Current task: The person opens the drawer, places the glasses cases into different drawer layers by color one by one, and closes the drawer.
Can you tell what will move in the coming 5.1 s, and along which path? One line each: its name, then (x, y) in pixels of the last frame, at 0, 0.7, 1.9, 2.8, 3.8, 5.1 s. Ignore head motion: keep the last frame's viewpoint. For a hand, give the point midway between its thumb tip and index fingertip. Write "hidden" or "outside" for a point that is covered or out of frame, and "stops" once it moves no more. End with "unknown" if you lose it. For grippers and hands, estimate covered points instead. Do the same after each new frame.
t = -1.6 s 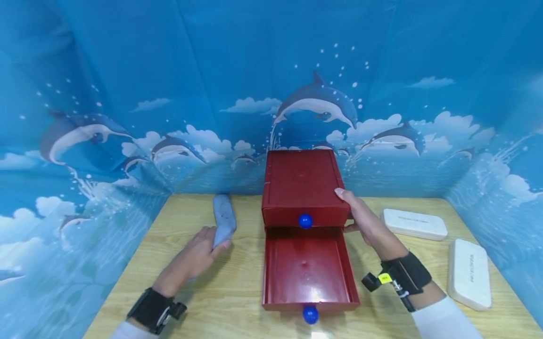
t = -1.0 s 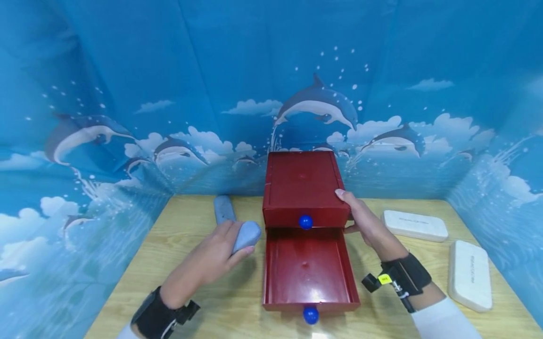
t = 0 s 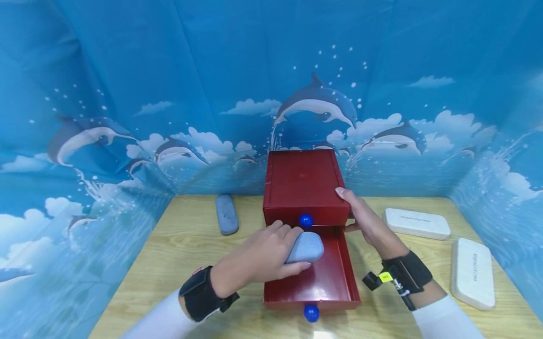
blue glasses case: (297, 249) (312, 252) (304, 244) stops
left hand: (304, 250) (320, 254) (318, 247) (322, 243) (314, 255) (239, 190)

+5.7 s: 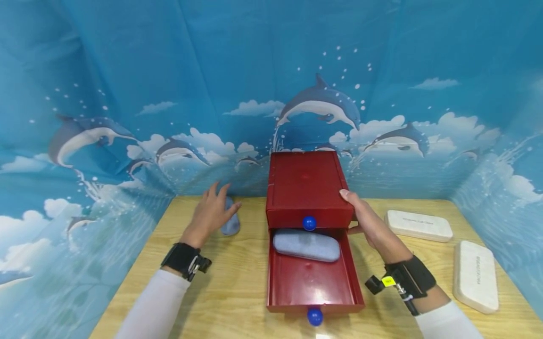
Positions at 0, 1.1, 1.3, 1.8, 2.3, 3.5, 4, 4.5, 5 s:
blue glasses case: (229, 216) (229, 215) (229, 215) (230, 218) (234, 217) (242, 208) (277, 222) (316, 249) (324, 266)
left hand: (233, 194) (231, 205) (231, 206) (234, 211) (238, 214) (244, 208) (282, 226) (320, 255) (332, 271)

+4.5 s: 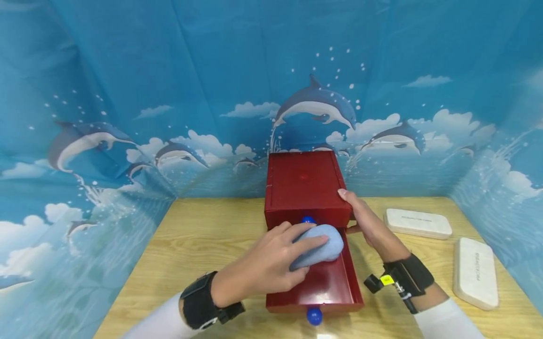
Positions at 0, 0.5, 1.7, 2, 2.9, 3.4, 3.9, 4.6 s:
blue glasses case: (312, 248) (320, 263) (313, 277) (313, 278) (311, 283) (302, 280) stops
left hand: (317, 254) (330, 270) (323, 287) (324, 288) (322, 286) (328, 300) (312, 335) unknown

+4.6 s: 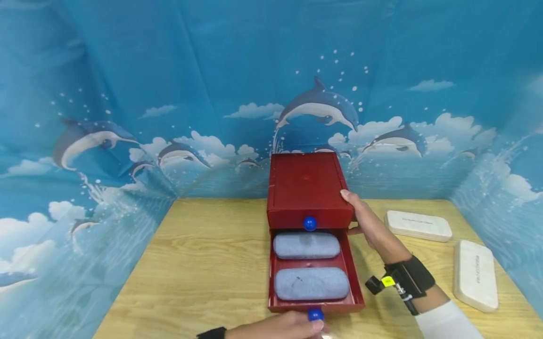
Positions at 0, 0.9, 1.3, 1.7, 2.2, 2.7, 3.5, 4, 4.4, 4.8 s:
red drawer with blue knob: hidden (311, 269) (310, 268) (311, 261) (310, 253) (309, 247) (309, 239) stops

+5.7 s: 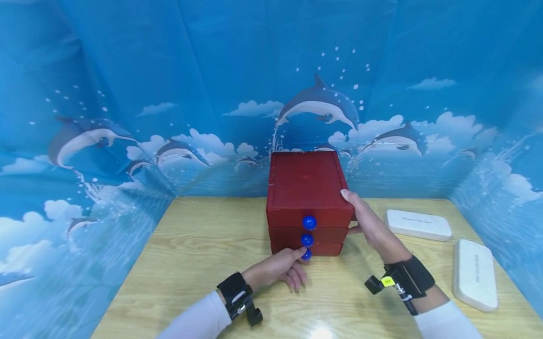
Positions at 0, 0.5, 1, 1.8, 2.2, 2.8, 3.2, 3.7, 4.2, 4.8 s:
red drawer with blue knob: (307, 250) (307, 250) (307, 256) (308, 264) (308, 270) (310, 277) stops
left hand: (307, 259) (308, 260) (309, 273) (308, 291) (310, 303) (311, 319) (313, 319) (314, 321) (314, 325) (315, 333)

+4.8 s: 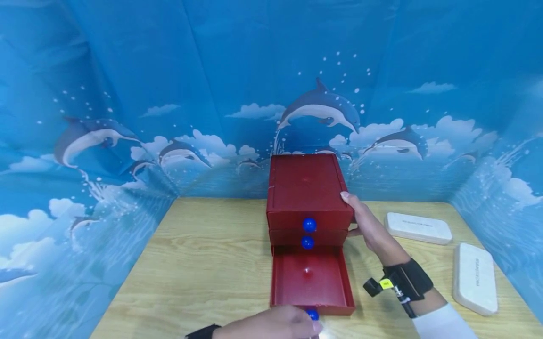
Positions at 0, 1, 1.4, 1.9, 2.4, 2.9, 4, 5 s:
left hand: (314, 334) (281, 213) (276, 196) (279, 189) stops
right hand: (339, 196) (340, 196) (340, 196) (340, 196) (340, 195) (341, 195) (359, 201) (390, 219)

